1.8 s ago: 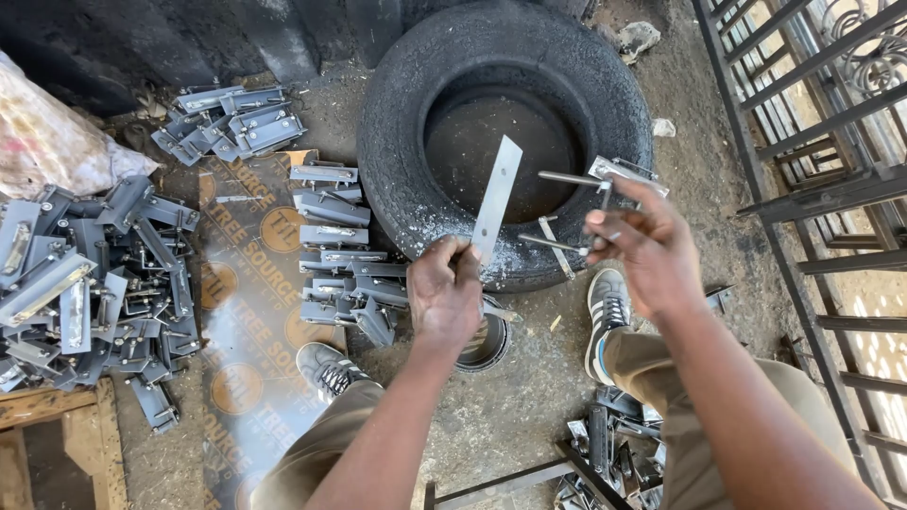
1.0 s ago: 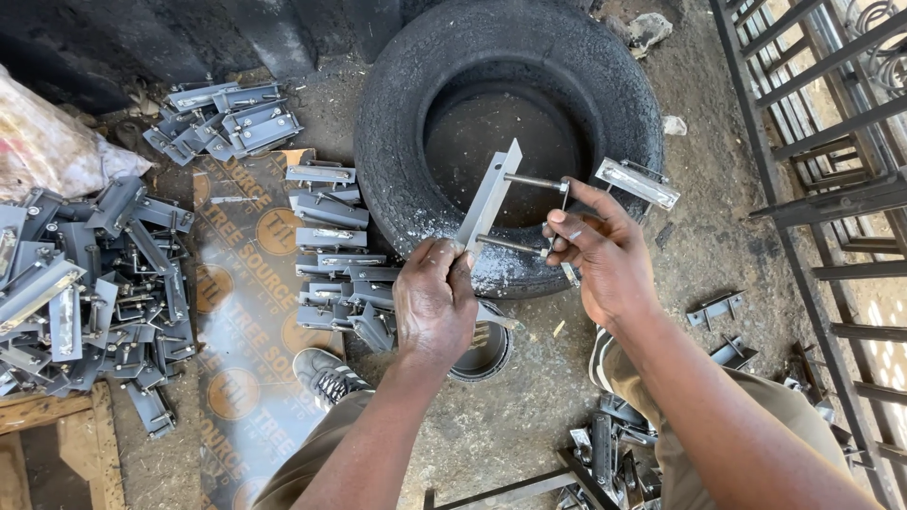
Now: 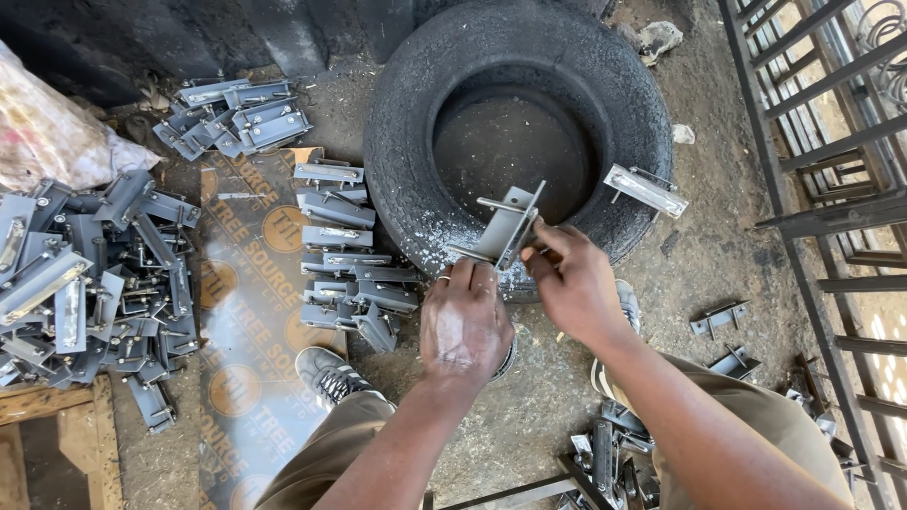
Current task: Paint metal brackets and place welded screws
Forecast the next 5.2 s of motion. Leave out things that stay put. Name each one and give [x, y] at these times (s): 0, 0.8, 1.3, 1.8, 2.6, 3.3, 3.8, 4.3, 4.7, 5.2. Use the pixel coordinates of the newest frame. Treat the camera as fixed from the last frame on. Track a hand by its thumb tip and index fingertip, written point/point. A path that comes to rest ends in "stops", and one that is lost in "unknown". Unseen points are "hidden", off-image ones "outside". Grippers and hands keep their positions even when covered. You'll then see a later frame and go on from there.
grey metal angle bracket: [505, 228] [542, 258] [523, 270] [455, 240] [426, 231] [415, 229] [411, 224] [403, 222] stops
metal strip with two welded screws: [520, 227] [537, 246] [520, 259] [452, 242] [420, 225] [410, 219] [406, 216] [402, 217] stops
paintbrush coated in grey paint: [494, 324] [494, 324] [494, 324] [494, 324] [488, 324] [477, 343] [479, 346] [345, 407] [365, 395] [432, 363]
left hand: [486, 297]/[490, 284] [540, 319]/[536, 310] [547, 303]/[511, 194] [502, 244]/[422, 197] [474, 223]/[390, 195] [465, 215]/[373, 190] [459, 216]/[366, 190] [457, 219]/[360, 193] [464, 226]/[352, 203] [434, 204]/[340, 186]
right hand: [525, 256]/[529, 231] [517, 268]/[564, 242] [527, 320]/[523, 227] [580, 251]/[560, 246] [536, 307]/[541, 320] [488, 341]/[492, 330] [506, 333]/[512, 331] [601, 280]/[611, 289] [574, 275]/[583, 279] [608, 265]/[602, 276]

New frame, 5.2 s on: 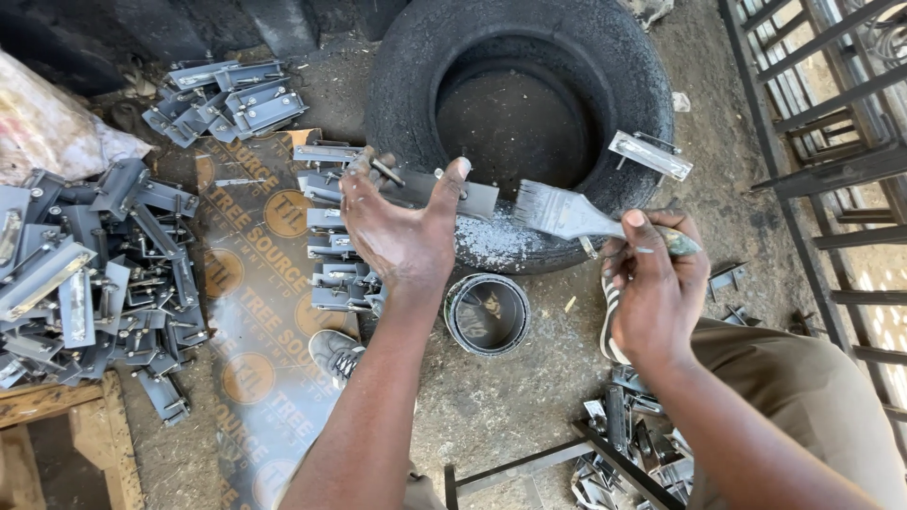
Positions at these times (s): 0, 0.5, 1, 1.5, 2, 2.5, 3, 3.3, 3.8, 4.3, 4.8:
grey metal angle bracket: [429, 190] [436, 225] [455, 239] [458, 238] [459, 239] [450, 241] [451, 241] [452, 240] [455, 220] [467, 222] [462, 223]
paintbrush coated in grey paint: [599, 221] [596, 220] [654, 168] [613, 207] [640, 165] [605, 192] [625, 177] [626, 174] [508, 278] [504, 261] [540, 222]
left hand: [461, 163]/[361, 151] [430, 173]/[411, 208] [459, 183]/[435, 218] [460, 181]/[439, 216] [455, 181]/[438, 217] [451, 188]/[415, 217] [460, 190]/[428, 213] [455, 193]/[420, 220] [438, 177]/[420, 236] [450, 181]/[421, 226] [445, 183]/[406, 225]
right hand: [637, 214]/[630, 226] [608, 240]/[606, 230] [630, 202]/[624, 188] [591, 234]/[588, 228] [616, 205]/[615, 197] [576, 229]/[580, 224] [620, 172]/[603, 183] [622, 174]/[613, 183] [505, 291]/[507, 288] [497, 264]/[502, 269] [547, 233]/[545, 237]

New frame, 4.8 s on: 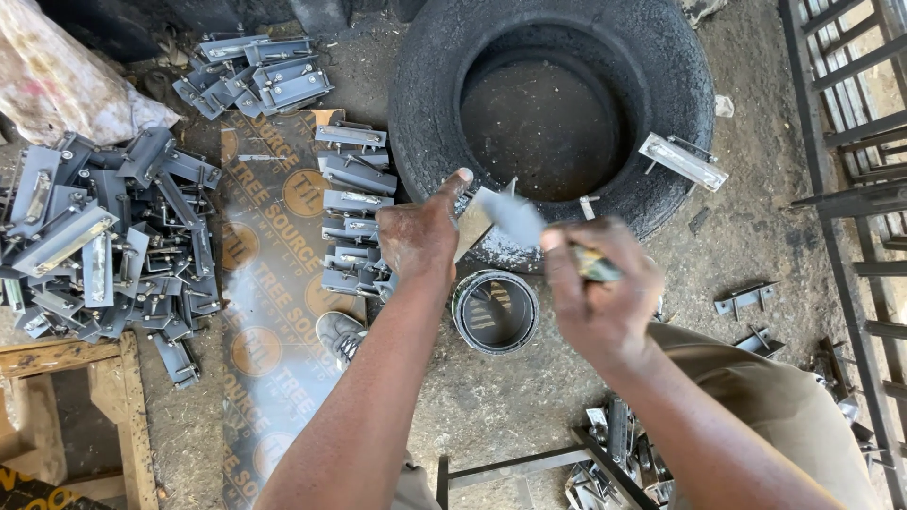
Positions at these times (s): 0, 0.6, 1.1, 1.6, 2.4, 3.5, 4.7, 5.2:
grey metal angle bracket: [475, 221] [472, 222] [465, 219] [458, 218] [460, 222] [472, 175] [518, 200] [523, 206]
metal strip with two welded screws: hidden hidden hidden hidden hidden [467, 165] [533, 218] [535, 220]
paintbrush coated in grey paint: [546, 237] [560, 249] [477, 300] [584, 203] [568, 237] [627, 214] [606, 199] [611, 202]
left hand: [460, 179]/[418, 218] [457, 173]/[429, 220] [456, 163]/[422, 210] [438, 166]/[423, 188] [455, 159]/[424, 190] [518, 195]/[427, 156] [570, 256]/[534, 181] [569, 258]/[526, 175]
right hand: [560, 241]/[558, 245] [570, 260]/[575, 264] [475, 311]/[480, 309] [641, 185]/[628, 186] [594, 234]/[587, 238] [657, 197]/[657, 207] [611, 175]/[630, 187] [634, 168]/[645, 194]

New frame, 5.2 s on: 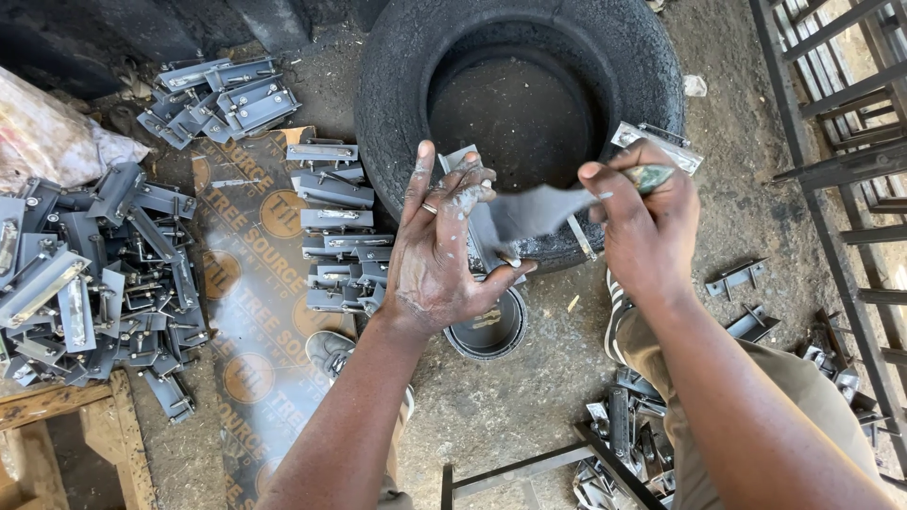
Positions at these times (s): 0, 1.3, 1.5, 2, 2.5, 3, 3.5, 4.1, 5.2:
grey metal angle bracket: [480, 215] [511, 230] [508, 228] [458, 200] [437, 189] [423, 195] [429, 217] [439, 207] [446, 193]
metal strip with two welded screws: [495, 228] [525, 252] [523, 248] [467, 198] [445, 185] [419, 185] hidden hidden [441, 182]
paintbrush coated in grey paint: [571, 201] [648, 110] [650, 124] [591, 183] [590, 220] [617, 206] [550, 220] [530, 229] [597, 196]
left hand: [533, 263]/[479, 183] [535, 300]/[527, 227] [539, 295]/[516, 207] [515, 231]/[429, 178] [487, 221]/[372, 174] [458, 184]/[375, 172] [418, 171]/[341, 188] [429, 171]/[344, 193] [476, 187]/[381, 176]
right hand: [590, 166]/[603, 191] [659, 127]/[665, 142] [648, 128]/[663, 141] [619, 178]/[626, 185] [573, 212]/[584, 227] [604, 210]/[604, 234] [568, 225]/[564, 227] [583, 226]/[587, 223] [577, 179]/[575, 195]

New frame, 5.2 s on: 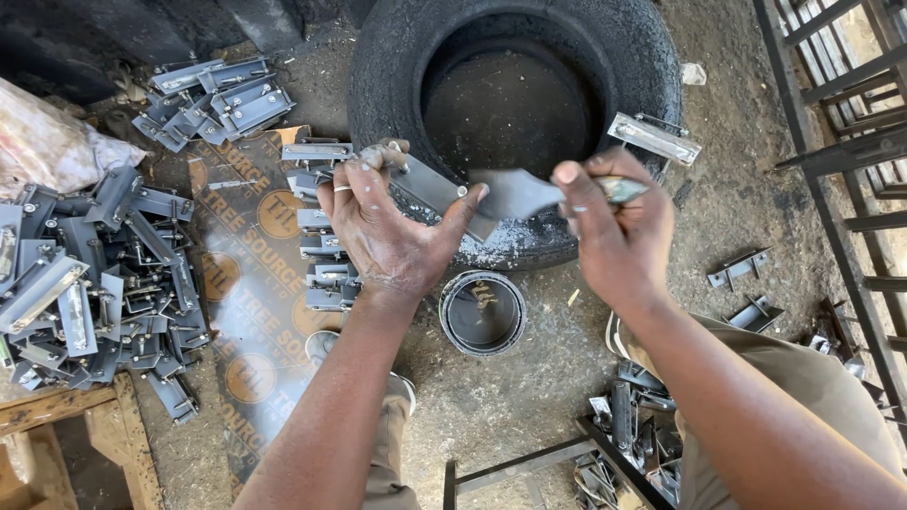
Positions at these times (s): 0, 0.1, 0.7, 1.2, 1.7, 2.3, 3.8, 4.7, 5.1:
grey metal angle bracket: [435, 190] [436, 190] [431, 182] [421, 187] [417, 247] [418, 234] [441, 236] [429, 228] [437, 225]
metal strip with two welded screws: [429, 178] [433, 180] [430, 173] [411, 178] [403, 252] [392, 243] hidden hidden hidden
metal strip with two welded screws: [577, 229] [577, 229] [577, 229] [577, 229] [577, 229] [577, 229] [569, 205] [408, 341] [399, 320]
paintbrush coated in grey paint: [554, 193] [588, 196] [601, 229] [656, 209] [547, 296] [506, 307] [498, 307] hidden hidden
left hand: [465, 183]/[368, 174] [468, 184]/[371, 176] [465, 178]/[369, 171] [455, 166]/[355, 166] [444, 224]/[347, 241] [431, 216]/[345, 225] [423, 214]/[377, 230] [385, 201]/[381, 241] [393, 202]/[392, 241]
right hand: [567, 173]/[566, 189] [605, 161]/[606, 179] [587, 180]/[583, 203] [652, 145]/[637, 160] [531, 273]/[532, 256] [516, 302]/[541, 304] [579, 219]/[585, 215] [444, 306]/[446, 300] [434, 290]/[440, 286]

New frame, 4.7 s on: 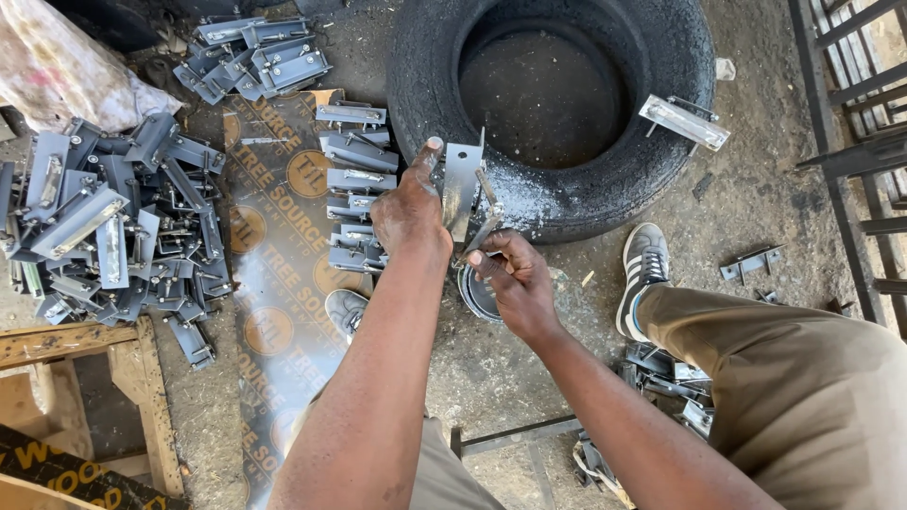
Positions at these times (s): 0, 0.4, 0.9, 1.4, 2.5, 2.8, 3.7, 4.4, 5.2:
grey metal angle bracket: [461, 187] [467, 186] [482, 179] [517, 172] [422, 244] [407, 243] stops
metal strip with two welded screws: [486, 224] [478, 207] [469, 185] [477, 177] hidden hidden hidden hidden hidden
silver angle bracket with screws: [683, 122] [683, 122] [683, 122] [683, 122] [683, 122] [683, 122] [681, 126] [612, 158] [550, 177]
dark metal strip with two welded screws: [692, 106] [692, 106] [692, 106] [692, 106] [692, 106] [692, 106] hidden [625, 225] [669, 159]
left hand: [434, 142]/[422, 186] [439, 146]/[430, 189] [456, 148]/[458, 194] [474, 153]/[441, 199] [526, 141]/[514, 154] [488, 134]/[501, 141] [579, 173]/[556, 172] [661, 161]/[613, 178] [554, 179]/[537, 176]
right hand: [476, 255]/[478, 250] [467, 239]/[473, 236] [461, 217]/[500, 181] [492, 207]/[518, 188] [402, 214]/[387, 178] [404, 247]/[399, 220] [669, 149]/[691, 109] [633, 199]/[618, 185] [664, 180]/[662, 174]

